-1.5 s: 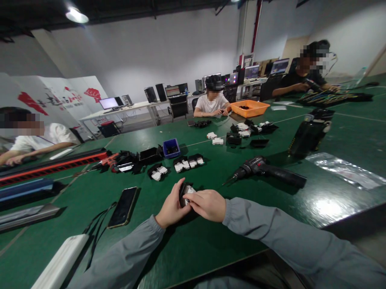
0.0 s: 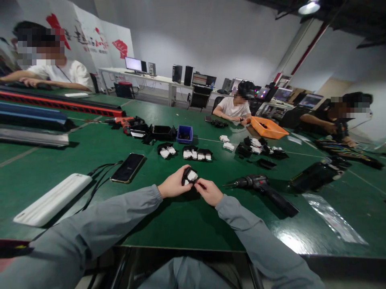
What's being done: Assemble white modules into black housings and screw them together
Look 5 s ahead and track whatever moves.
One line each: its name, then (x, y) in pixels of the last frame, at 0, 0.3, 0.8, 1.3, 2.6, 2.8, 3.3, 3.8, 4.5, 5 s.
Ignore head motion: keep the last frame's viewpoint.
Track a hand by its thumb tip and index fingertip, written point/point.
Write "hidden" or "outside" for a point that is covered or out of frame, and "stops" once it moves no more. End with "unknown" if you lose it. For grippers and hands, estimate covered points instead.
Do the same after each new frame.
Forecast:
black housing with white module fitted: (191, 177) (191, 178) (191, 184) (191, 182) (186, 171) (182, 166) (174, 158) (177, 160) stops
black cordless drill: (263, 188) (263, 188) (263, 188) (263, 188) (258, 180) (269, 165) (233, 183) (231, 182) stops
left hand: (191, 185)/(192, 167) (191, 187)/(192, 167) (188, 192)/(194, 171) (190, 190)/(192, 170) (188, 177)/(186, 165) (187, 171)/(183, 162) (182, 159)/(176, 152) (185, 164)/(180, 154) (186, 166)/(182, 154) (187, 167)/(182, 154)
right hand: (195, 186)/(195, 189) (194, 186)/(192, 187) (194, 190)/(195, 193) (220, 182)/(219, 180) (258, 179)/(255, 179) (272, 167)/(258, 163) (231, 182)/(225, 186) (231, 183)/(225, 188) (229, 184)/(226, 191) (231, 185)/(225, 192)

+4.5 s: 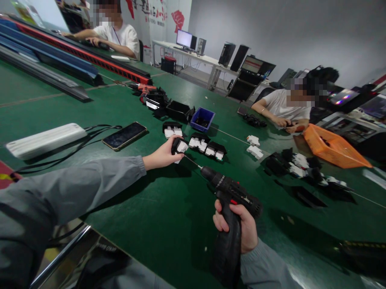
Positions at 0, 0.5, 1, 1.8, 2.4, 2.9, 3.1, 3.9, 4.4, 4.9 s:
black housing with white module fitted: (180, 147) (181, 148) (182, 149) (235, 162) (241, 164) stops
black cordless drill: (230, 205) (228, 205) (229, 206) (229, 214) (229, 210) (247, 208) (262, 210) (288, 218) stops
black plastic housing: (216, 148) (216, 148) (216, 148) (216, 148) (216, 148) (216, 148) (216, 148) (216, 148) (216, 148) (211, 155)
white module with green label: (214, 153) (214, 153) (214, 153) (214, 153) (214, 153) (214, 153) (214, 153) (214, 153) (214, 153) (207, 160)
left hand: (183, 156)/(184, 139) (184, 157)/(184, 140) (184, 159)/(184, 139) (238, 172)/(254, 157) (243, 175)/(257, 161) (182, 171)/(187, 173) (178, 175)/(182, 179) (177, 179)/(180, 181) (178, 179)/(181, 181) (179, 177)/(184, 180)
right hand: (229, 204)/(220, 210) (230, 207)/(217, 212) (230, 206)/(217, 213) (230, 197)/(221, 196) (228, 196)/(218, 197) (250, 201)/(248, 209) (266, 209)/(271, 216) (238, 185)/(236, 179) (203, 159)/(212, 148) (201, 162)/(208, 155)

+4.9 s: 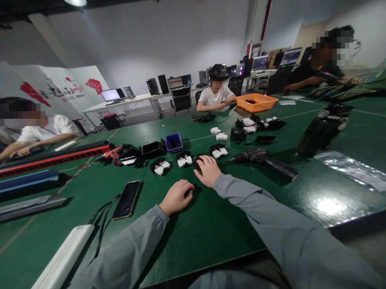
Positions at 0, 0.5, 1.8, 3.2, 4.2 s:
black plastic housing: (198, 161) (185, 185) (189, 186) (189, 185) (192, 185)
white module with green label: (199, 166) (200, 182) (211, 186) (205, 182) (204, 180)
left hand: (191, 191)/(195, 191) (184, 180)/(181, 171) (194, 192)/(187, 171) (197, 196)/(189, 169) (199, 197)/(189, 171)
right hand: (196, 170)/(196, 163) (200, 191)/(192, 174) (217, 195)/(206, 174) (209, 191)/(203, 170) (210, 189)/(203, 170)

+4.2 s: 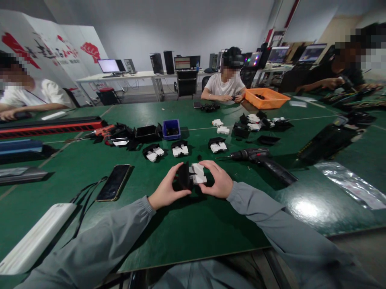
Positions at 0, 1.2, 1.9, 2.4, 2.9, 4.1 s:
black plastic housing: (184, 177) (174, 175) (174, 173) (172, 168) stops
white module with green label: (198, 173) (168, 174) (169, 174) (166, 169) stops
left hand: (190, 191)/(183, 163) (171, 169)/(180, 167) (171, 168)/(180, 166) (170, 167)/(171, 160) (166, 162)/(173, 160) (168, 163)/(170, 155)
right hand: (202, 184)/(198, 164) (196, 165)/(194, 157) (196, 173)/(192, 169) stops

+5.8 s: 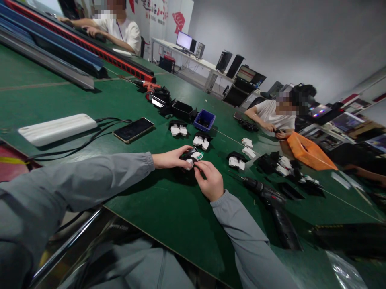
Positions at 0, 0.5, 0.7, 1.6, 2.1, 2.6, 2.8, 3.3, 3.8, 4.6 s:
left hand: (192, 167)/(196, 150) (190, 160)/(195, 152) (188, 158)/(195, 152) (188, 158)/(195, 154) (188, 158)/(195, 154) (189, 158)/(196, 153) (189, 158)/(196, 154) (189, 159)/(196, 154) (190, 154)/(192, 147) (192, 159)/(193, 149)
right hand: (198, 169)/(193, 163) (193, 176)/(188, 160) (194, 176)/(192, 159) (206, 166)/(205, 158) (212, 169)/(213, 170) (202, 155)/(199, 156) (203, 156)/(200, 156) (199, 158)/(197, 159) (200, 158)/(200, 157) (195, 161)/(194, 159)

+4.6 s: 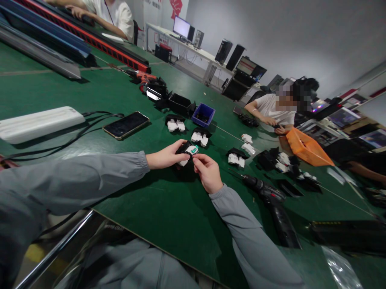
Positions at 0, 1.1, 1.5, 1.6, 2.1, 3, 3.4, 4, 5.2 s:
black cordless drill: (273, 198) (273, 198) (273, 198) (273, 198) (273, 198) (273, 198) (275, 201) (279, 183) (287, 186)
left hand: (190, 157)/(192, 146) (185, 165)/(192, 143) stops
right hand: (193, 159)/(193, 157) (188, 164)/(190, 160) (189, 165)/(189, 162) (189, 165)/(188, 163) (188, 167)/(185, 165) (248, 177)/(251, 187) (264, 205)/(272, 210) (262, 186)/(270, 186) (269, 187)/(274, 186)

